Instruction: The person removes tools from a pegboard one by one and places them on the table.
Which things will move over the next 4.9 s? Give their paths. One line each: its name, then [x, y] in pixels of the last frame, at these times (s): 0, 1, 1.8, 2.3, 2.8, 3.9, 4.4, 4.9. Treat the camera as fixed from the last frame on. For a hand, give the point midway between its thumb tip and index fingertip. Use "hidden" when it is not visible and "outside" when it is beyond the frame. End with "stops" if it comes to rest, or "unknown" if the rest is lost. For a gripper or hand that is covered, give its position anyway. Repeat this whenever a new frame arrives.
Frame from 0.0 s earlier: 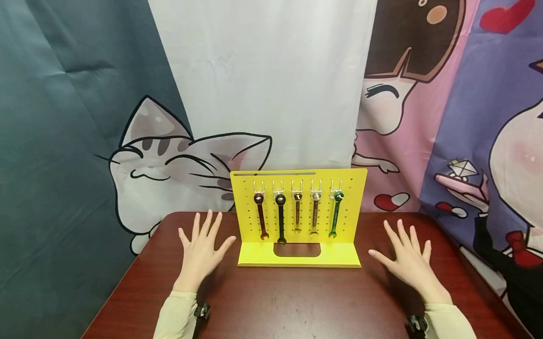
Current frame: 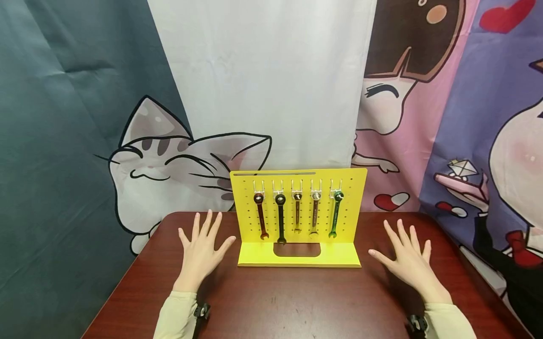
green wrench: [336, 215] [336, 215] [336, 215] [336, 215] [336, 215] [337, 220] [351, 213] [382, 210]

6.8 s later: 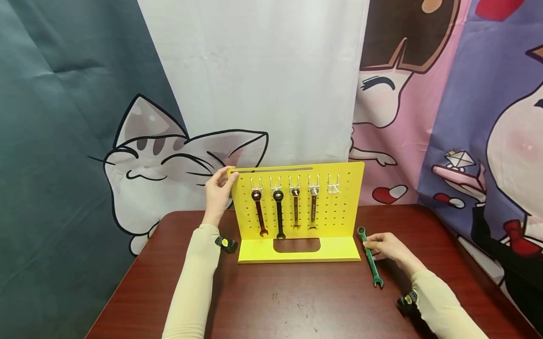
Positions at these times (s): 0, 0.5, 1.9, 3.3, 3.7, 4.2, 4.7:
right hand: [366, 246] [365, 250] [364, 253] [360, 221] [345, 207] [327, 204] [314, 207]

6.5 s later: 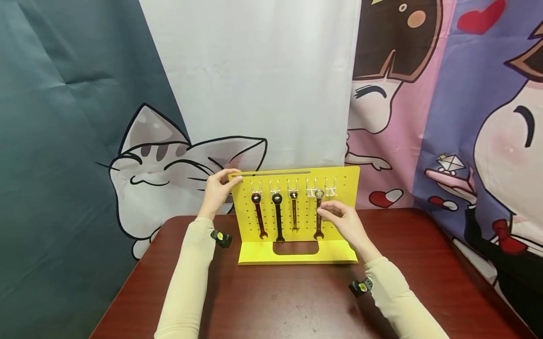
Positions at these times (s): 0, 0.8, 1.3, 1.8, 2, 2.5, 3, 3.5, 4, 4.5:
silver wrench: [319, 215] [363, 196] [381, 207] [384, 227] [383, 235] [381, 248] [380, 255] [376, 259] [375, 262] [375, 264]
right hand: [318, 209] [365, 192] [383, 199] [382, 216] [381, 222] [377, 235] [375, 243] [371, 249] [370, 252] [370, 254]

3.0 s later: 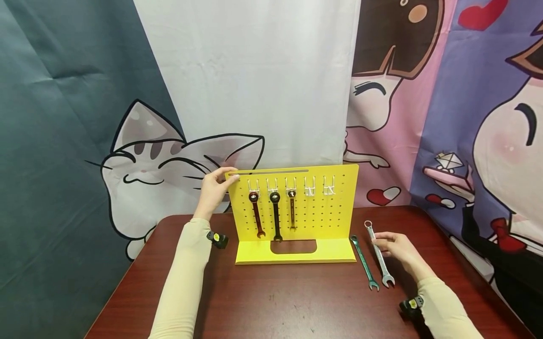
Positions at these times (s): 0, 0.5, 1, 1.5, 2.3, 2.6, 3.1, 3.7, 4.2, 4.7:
silver wrench: [378, 253] [374, 258] [373, 261] stops
right hand: [374, 242] [369, 248] [368, 250] [369, 253] [367, 253] [367, 253] [366, 249] [344, 225] [322, 218] [306, 215]

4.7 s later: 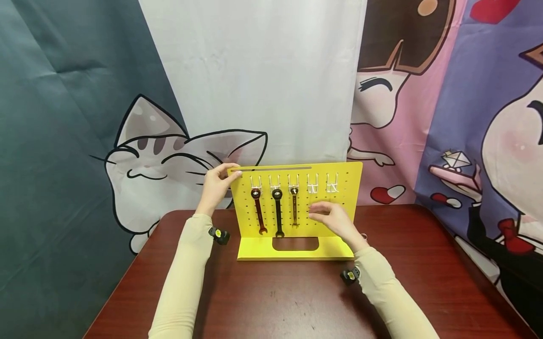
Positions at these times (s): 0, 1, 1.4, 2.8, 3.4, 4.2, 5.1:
gold wrench: [294, 206] [293, 208] [292, 212] [295, 216] [303, 210] [343, 196] [384, 205]
right hand: [308, 213] [292, 209] [289, 212] [292, 216] [300, 210] [342, 196] [383, 204]

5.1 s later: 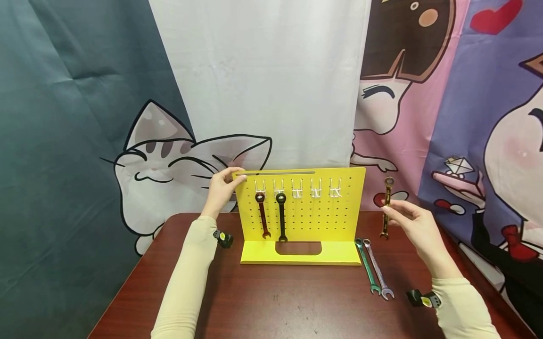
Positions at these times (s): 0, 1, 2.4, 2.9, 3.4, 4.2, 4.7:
gold wrench: [387, 209] [395, 237] [389, 271] stops
right hand: [385, 208] [393, 234] [386, 268] stops

